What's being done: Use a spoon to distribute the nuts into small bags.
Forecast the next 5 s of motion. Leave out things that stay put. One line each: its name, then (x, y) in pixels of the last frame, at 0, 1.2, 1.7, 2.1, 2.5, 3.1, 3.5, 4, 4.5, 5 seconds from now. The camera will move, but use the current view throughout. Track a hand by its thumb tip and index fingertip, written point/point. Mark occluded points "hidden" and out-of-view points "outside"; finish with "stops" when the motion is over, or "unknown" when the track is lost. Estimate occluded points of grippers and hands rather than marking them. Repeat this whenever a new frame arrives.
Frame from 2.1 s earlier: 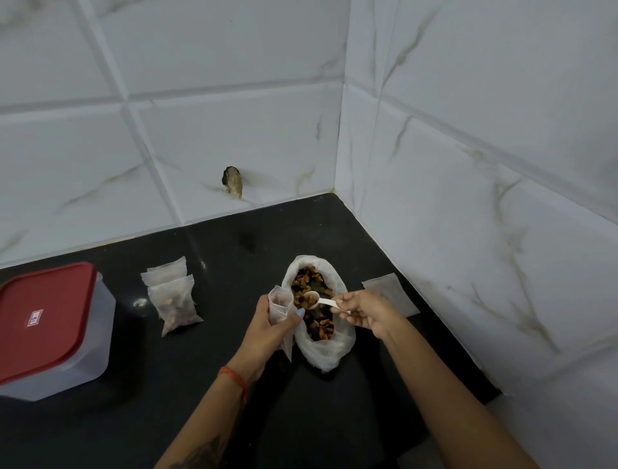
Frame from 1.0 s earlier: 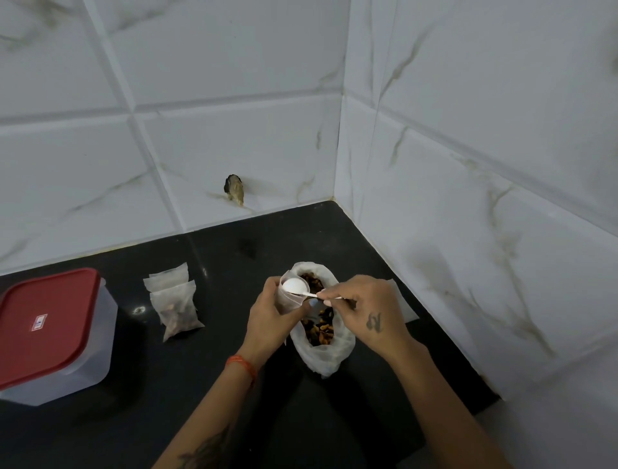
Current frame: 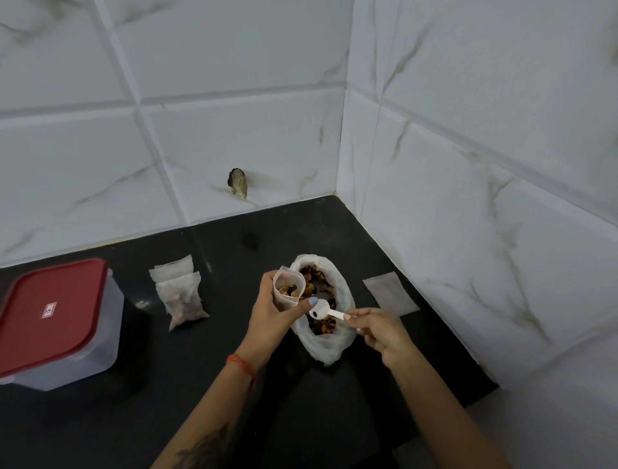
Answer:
small translucent zip bag: (288, 291) (269, 314) (257, 315) (252, 319) (250, 318) (247, 317) (242, 322) (222, 335) (190, 317) (186, 316)
left hand: (317, 300)/(296, 274) (254, 294)/(260, 289) (244, 294)/(250, 292) (238, 295)/(244, 294) (227, 293)/(237, 298) (225, 294)/(232, 301) (227, 299)/(233, 299) (199, 316)/(207, 315) (167, 299)/(160, 302) (173, 314)/(171, 297)
right hand: (343, 321)/(344, 316) (270, 290)/(268, 289) (257, 288)/(249, 292) (248, 290)/(242, 292) (257, 289)/(255, 291) (257, 288)/(256, 291) (241, 292)/(237, 294) (225, 307)/(225, 313) (199, 293)/(197, 293) (193, 314)/(193, 290)

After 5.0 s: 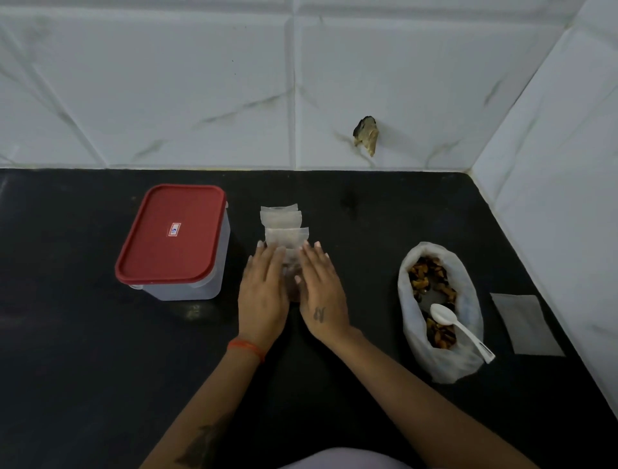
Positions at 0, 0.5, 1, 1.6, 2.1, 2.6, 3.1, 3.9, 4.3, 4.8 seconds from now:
small translucent zip bag: (526, 324) (526, 324) (526, 323) (526, 323) (522, 286) (440, 289) (451, 301) (452, 303) (445, 306) (438, 306)
left hand: (282, 270)/(280, 249) (294, 284)/(283, 250) (483, 252)/(465, 213) (544, 320)/(509, 291) (544, 281)/(503, 258) (471, 293)/(425, 252) (462, 325)/(460, 256) (479, 339)/(465, 258) (496, 364)/(468, 272) (458, 337)/(450, 278)
right hand: (299, 273)/(302, 248) (297, 283)/(297, 247) (500, 252)/(518, 214) (538, 330)/(531, 325) (532, 300)/(567, 277) (460, 310)/(474, 279) (475, 299)/(473, 282) (481, 299)/(479, 297) (458, 310)/(451, 285) (473, 308)/(474, 289)

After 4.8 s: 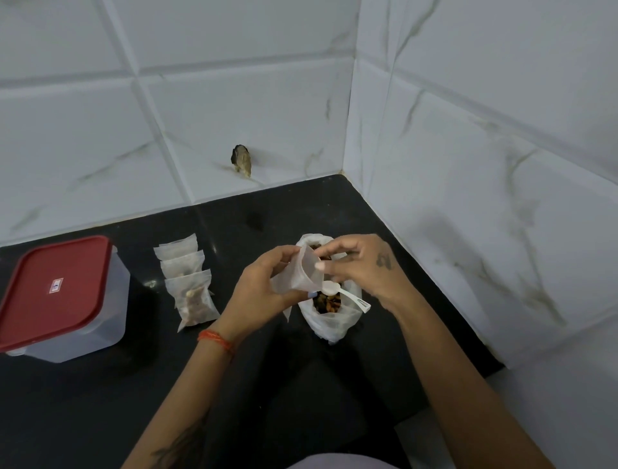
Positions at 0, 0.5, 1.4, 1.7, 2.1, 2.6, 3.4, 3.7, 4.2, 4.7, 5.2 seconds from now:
white plastic spoon: (344, 293) (342, 291) (344, 294) (339, 298) (339, 295) (339, 297) (334, 295) (330, 292) (330, 286) (340, 263) (316, 273)
small translucent zip bag: (298, 276) (289, 304) (297, 312) (295, 310) (294, 314) (294, 308) (289, 301) (284, 301) (286, 301) (294, 278) (300, 276)
left hand: (316, 294)/(304, 251) (305, 307)/(289, 280) (307, 296)/(298, 294) (303, 296)/(298, 295) (301, 299)/(296, 300) (298, 294)/(305, 292) (289, 291)/(298, 288) (287, 289)/(291, 284) (292, 288)/(290, 284) (305, 284)/(292, 257) (325, 282)/(306, 254)
right hand: (317, 267)/(313, 252) (346, 302)/(351, 298) (347, 300)/(349, 292) (346, 307)/(341, 298) (344, 295)/(345, 288) (347, 305)/(344, 298) (343, 301)/(338, 298) (336, 294)/(336, 293) (340, 292)/(335, 290) (353, 273)/(347, 270) (315, 275)/(315, 276)

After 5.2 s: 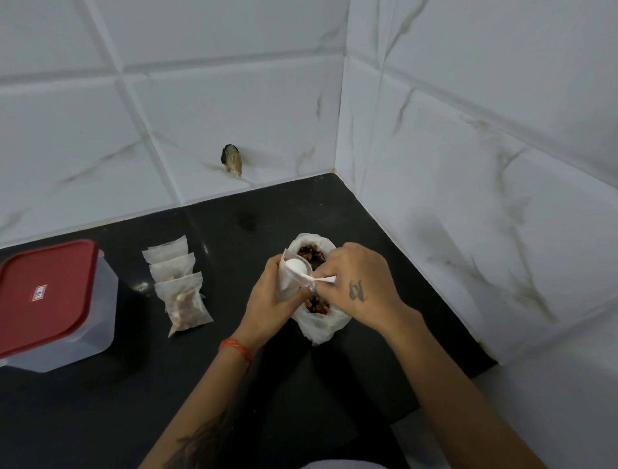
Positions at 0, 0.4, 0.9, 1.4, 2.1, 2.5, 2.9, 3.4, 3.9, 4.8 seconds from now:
white plastic spoon: (308, 275) (304, 273) (309, 265) (326, 254) (322, 273) (322, 274) (326, 284) (323, 290) (324, 288) (316, 263)
small translucent zip bag: (293, 278) (292, 275) (289, 271) (275, 278) (282, 301) (281, 302) (284, 301) (283, 299) (281, 299) (284, 277)
left hand: (318, 283)/(298, 256) (316, 284)/(302, 256) (321, 279)/(299, 248) (296, 282)/(277, 256) (299, 297)/(282, 277) (300, 298)/(283, 279) (302, 294)/(290, 278) (304, 293)/(295, 280) (305, 293)/(289, 278) (304, 283)/(289, 259)
right hand: (307, 277)/(307, 278) (305, 276)/(305, 274) (318, 270)/(313, 261) (331, 259)/(329, 254) (330, 274)/(325, 269) (331, 274)/(325, 270) (332, 291)/(328, 287) (332, 292)/(330, 293) (334, 292)/(332, 294) (329, 266)/(324, 263)

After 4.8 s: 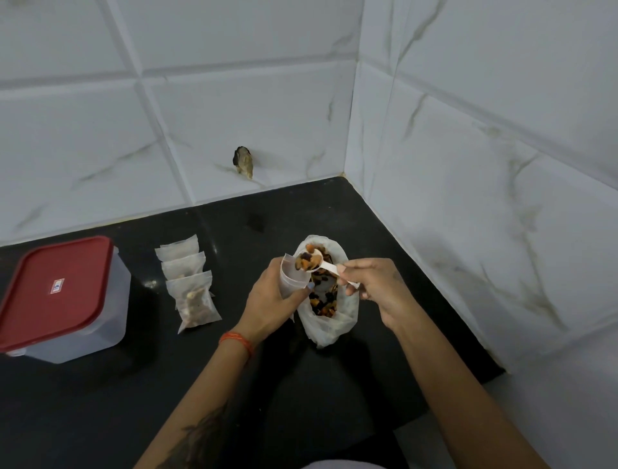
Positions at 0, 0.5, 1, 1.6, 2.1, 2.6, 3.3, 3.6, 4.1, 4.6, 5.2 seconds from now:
white plastic spoon: (324, 265) (310, 270) (340, 263) (323, 282) (322, 282) (328, 284) (331, 287) (330, 286) (336, 280) (314, 256) (305, 265)
small translucent zip bag: (293, 278) (293, 279) (279, 287) (285, 299) (285, 301) (287, 301) (290, 298) (287, 299) (288, 296) (289, 273) (291, 273)
left hand: (312, 284)/(298, 260) (312, 283)/(298, 258) (300, 284)/(285, 267) (304, 293)/(292, 279) (304, 295)/(293, 280) (304, 292)/(297, 279) (308, 290)/(304, 278) (307, 291)/(301, 281) (307, 295)/(296, 277) (312, 276)/(294, 249) (313, 276)/(295, 251)
right hand: (337, 269)/(332, 266) (326, 273)/(322, 267) (346, 268)/(345, 263) (335, 289)/(326, 279) (337, 287)/(327, 283) (337, 286)/(329, 282) (344, 291)/(336, 287) (344, 291)/(336, 287) (352, 288)/(346, 283) (331, 261)/(324, 250) (328, 262)/(319, 260)

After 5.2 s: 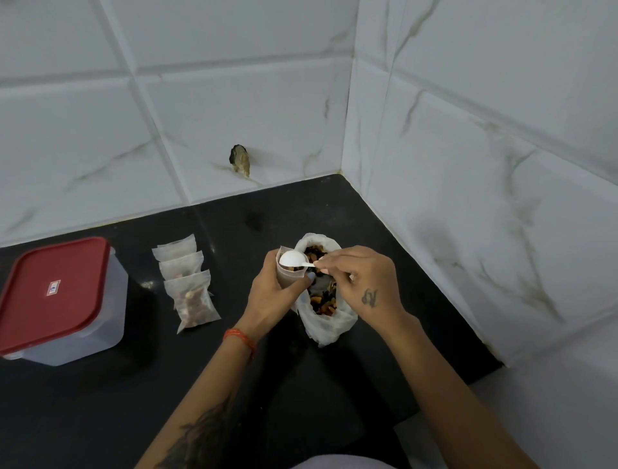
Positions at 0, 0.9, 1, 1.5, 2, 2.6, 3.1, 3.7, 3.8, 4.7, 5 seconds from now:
white plastic spoon: (304, 263) (332, 292) (333, 292) (321, 290) stops
small translucent zip bag: (291, 272) (285, 275) (285, 275) (289, 269) (288, 278) (280, 279) (276, 273) (278, 277) (279, 279) (272, 283) (265, 286)
left hand: (313, 274)/(294, 249) (319, 280)/(288, 257) (321, 280)/(287, 257) (312, 284)/(293, 251) (279, 259)/(287, 258) (269, 256)/(274, 259) (252, 249)/(265, 253) (257, 253)/(268, 255) (262, 258)/(270, 252) (249, 256)/(262, 270) (240, 260)/(257, 269)
right hand: (327, 260)/(319, 258) (339, 296)/(341, 293) (337, 294)/(342, 294) (300, 263)/(303, 263) (295, 257)/(292, 252) (287, 254)/(283, 253) (290, 247)/(286, 250) (279, 251)/(274, 253) (280, 253)/(274, 254) (281, 252)/(275, 258) (280, 255)/(274, 261)

